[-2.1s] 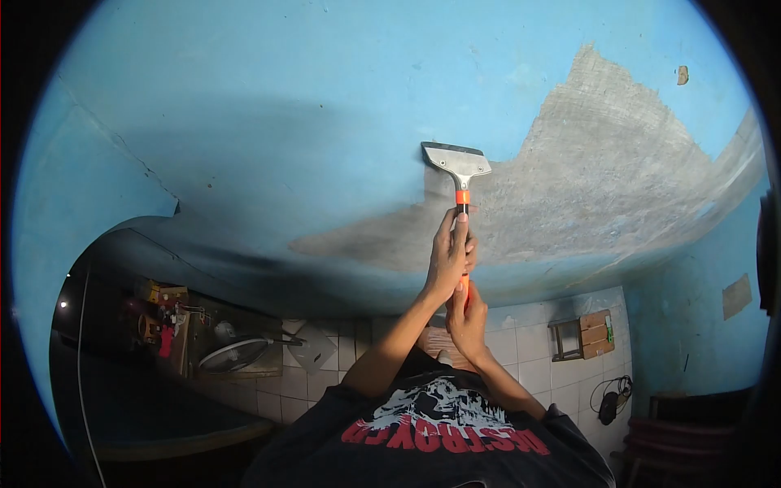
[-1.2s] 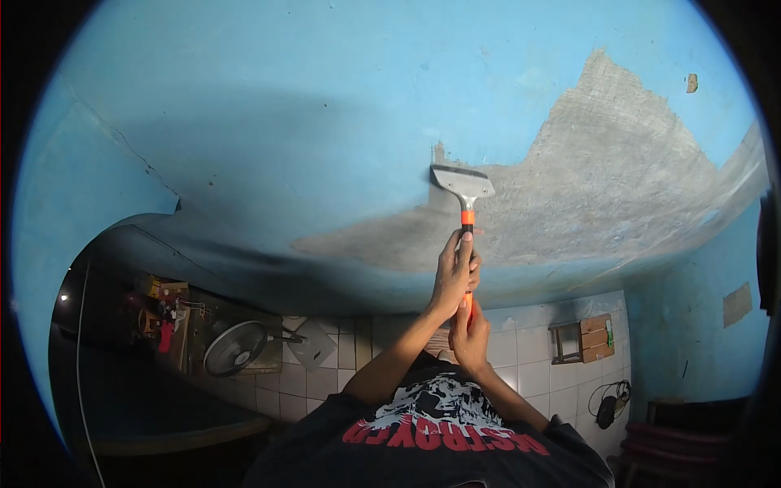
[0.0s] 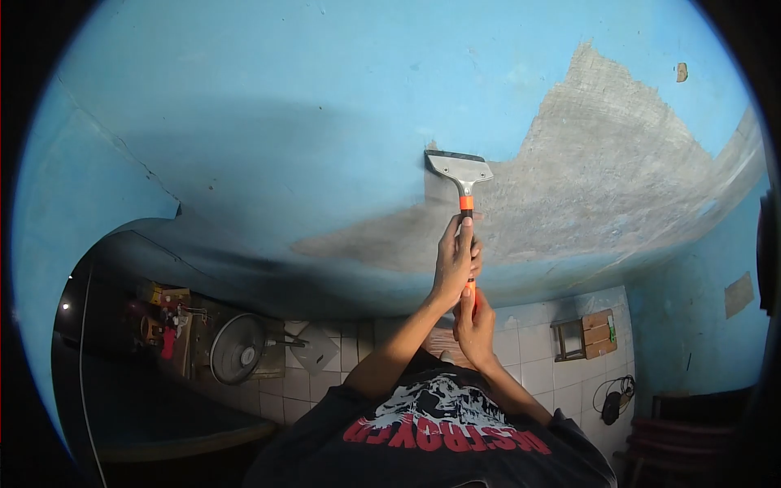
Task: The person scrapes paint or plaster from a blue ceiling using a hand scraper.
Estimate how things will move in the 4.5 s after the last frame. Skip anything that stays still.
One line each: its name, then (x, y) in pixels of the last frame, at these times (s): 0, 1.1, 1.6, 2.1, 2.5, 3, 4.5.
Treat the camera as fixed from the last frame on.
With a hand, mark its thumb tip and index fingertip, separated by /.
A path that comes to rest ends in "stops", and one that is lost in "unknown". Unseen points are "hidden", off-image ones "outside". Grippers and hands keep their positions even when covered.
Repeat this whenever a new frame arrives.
metal scraper with orange and black handle: (466, 204) (463, 195) (463, 213) (465, 198) (468, 199) (455, 237) (479, 204)
left hand: (470, 221)/(483, 222) (466, 216)/(480, 215) (467, 224)/(481, 224) (468, 216)/(483, 217) (470, 221)/(484, 219) (459, 252)/(467, 249) (478, 225)/(487, 216)

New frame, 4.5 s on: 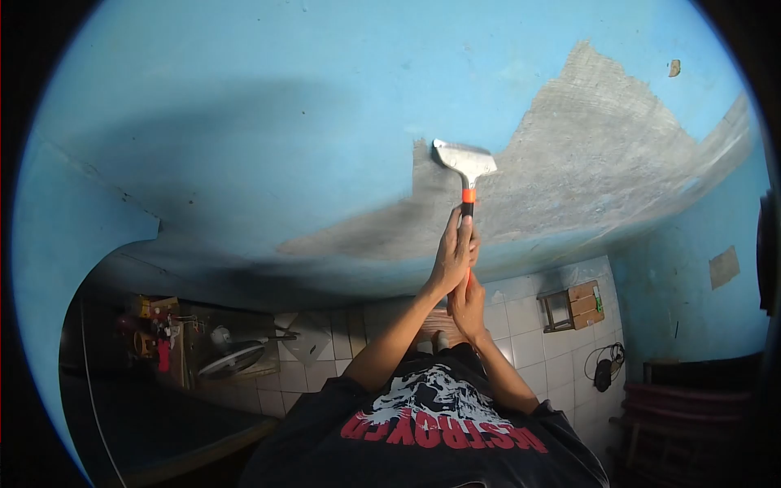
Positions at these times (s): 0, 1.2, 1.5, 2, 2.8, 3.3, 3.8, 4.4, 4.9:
metal scraper with orange and black handle: (469, 196) (465, 195) (465, 197) (468, 208) (466, 215) (468, 198) (468, 203) (465, 188) (470, 204)
right hand: (460, 275)/(454, 282) (472, 286)/(467, 289) (471, 287)/(466, 291) (472, 294)/(467, 300) (471, 294)/(467, 295) (474, 286)/(469, 285) (475, 289)/(471, 291) (473, 283)/(469, 283) (477, 289)/(471, 289)

